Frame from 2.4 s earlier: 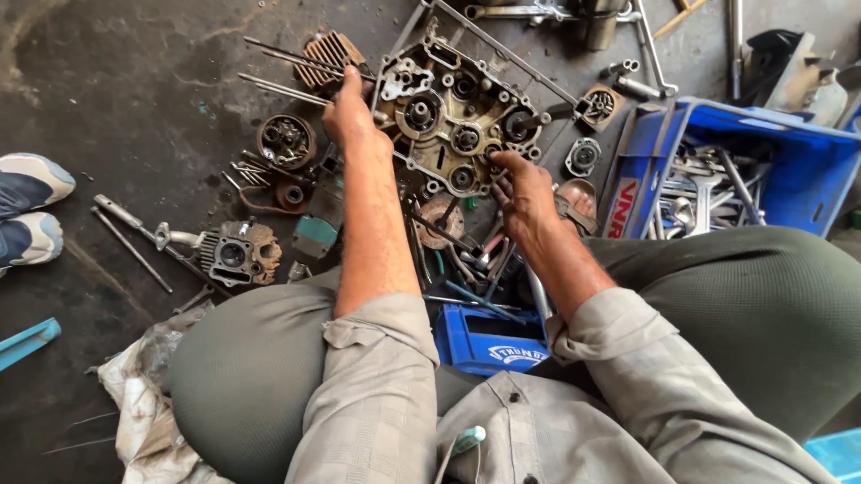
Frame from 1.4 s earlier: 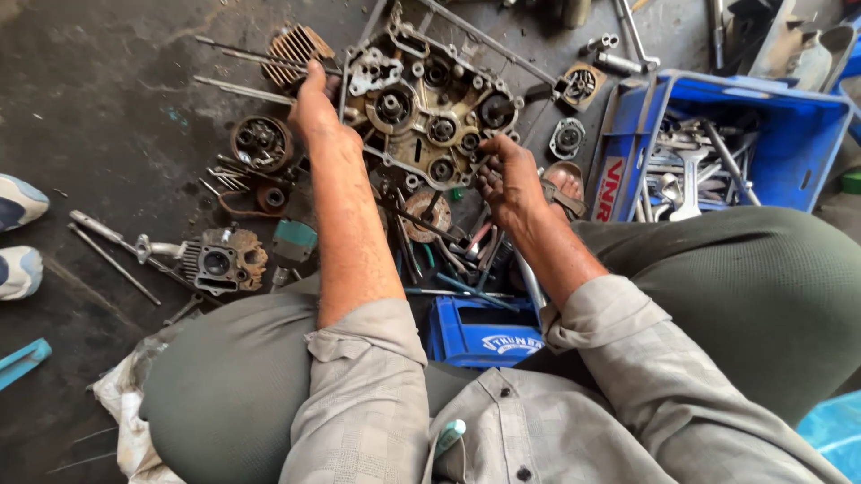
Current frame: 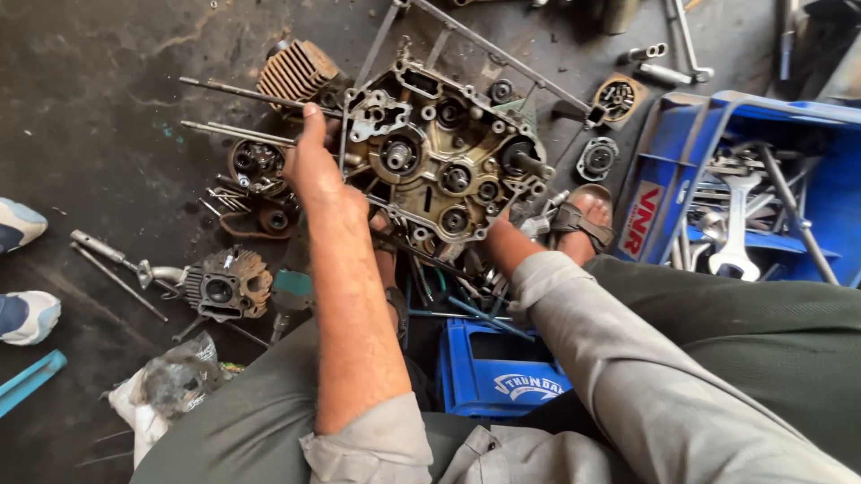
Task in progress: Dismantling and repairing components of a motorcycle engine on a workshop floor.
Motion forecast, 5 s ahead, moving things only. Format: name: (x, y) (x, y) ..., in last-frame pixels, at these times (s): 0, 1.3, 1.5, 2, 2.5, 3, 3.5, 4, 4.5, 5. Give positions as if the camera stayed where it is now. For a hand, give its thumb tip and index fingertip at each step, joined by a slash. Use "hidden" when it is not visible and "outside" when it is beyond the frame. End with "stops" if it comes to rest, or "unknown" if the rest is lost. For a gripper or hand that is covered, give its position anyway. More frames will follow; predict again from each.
yellow-handled screwdriver: hidden (521, 261) (515, 266) (533, 250) (528, 240) (513, 229) (506, 240) (508, 253) (494, 227) (499, 206)
left hand: (309, 106)/(318, 110) (188, 378)/(204, 334) (277, 345)/(283, 324) (361, 288)/(356, 271) (358, 268)/(358, 258) (385, 220)/(374, 229) (413, 203)/(399, 202) (416, 201)/(397, 207) (415, 200)/(400, 204) (421, 190)/(407, 197)
right hand: (456, 232)/(454, 225) (558, 297)/(548, 273) (557, 300)/(546, 277) (558, 274)/(553, 269) (550, 264)/(545, 257) (531, 254)/(528, 240) (525, 267)/(521, 258) (523, 278)/(520, 267) (505, 248)/(506, 240) (511, 234)/(511, 226)

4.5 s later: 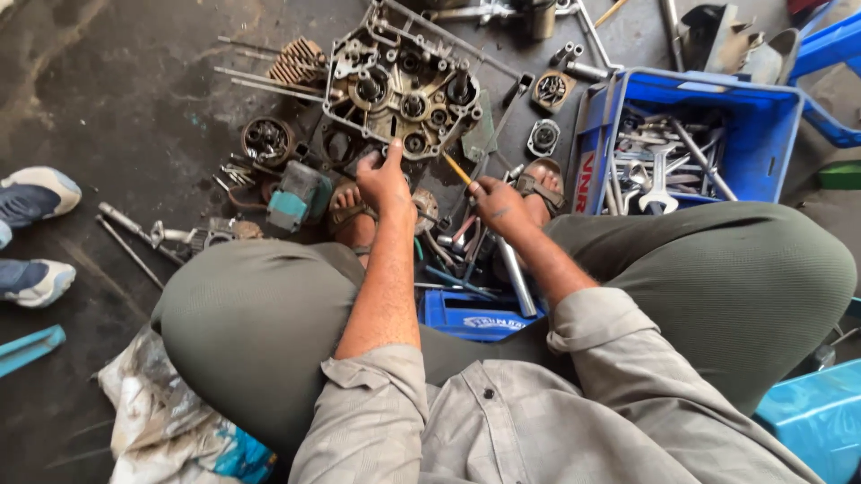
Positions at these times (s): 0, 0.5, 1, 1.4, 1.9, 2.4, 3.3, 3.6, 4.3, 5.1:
yellow-handled screwdriver: (460, 172) (465, 163) (465, 174) (462, 172) (470, 184) (462, 179) (436, 198) (435, 201) (426, 191) (433, 193)
left hand: (395, 140)/(384, 151) (400, 131)/(389, 145) (402, 139)/(381, 149) (403, 138)/(381, 148) (399, 140)/(376, 145) (401, 142)/(379, 147) (369, 140)/(383, 159) (376, 137)/(386, 156) (378, 137)/(385, 163) (385, 135)/(394, 162)
right hand: (469, 185)/(472, 187) (476, 183)/(477, 183) (476, 189)/(479, 188) (472, 185)/(474, 186) (482, 200)/(483, 202) (470, 187)/(477, 191) (446, 210)/(452, 211) (445, 213)/(452, 209) (433, 207)/(438, 206) (435, 205)/(437, 215)

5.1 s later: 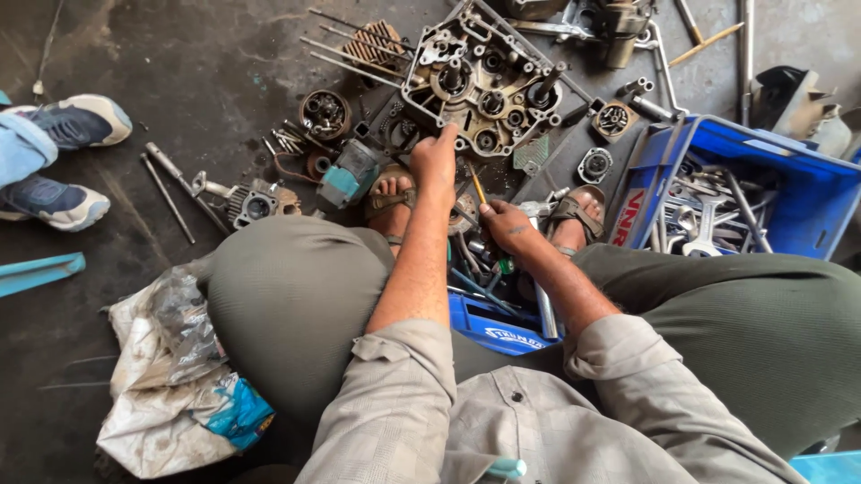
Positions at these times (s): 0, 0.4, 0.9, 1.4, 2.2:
left hand: (452, 124)/(453, 152) (453, 125)/(449, 161) (434, 135)/(449, 154) (396, 134)/(385, 136) (382, 108)/(391, 125)
right hand: (481, 204)/(478, 214) (479, 194)/(484, 196) (481, 194)/(481, 210) (482, 193)/(484, 206) (481, 195)/(489, 207)

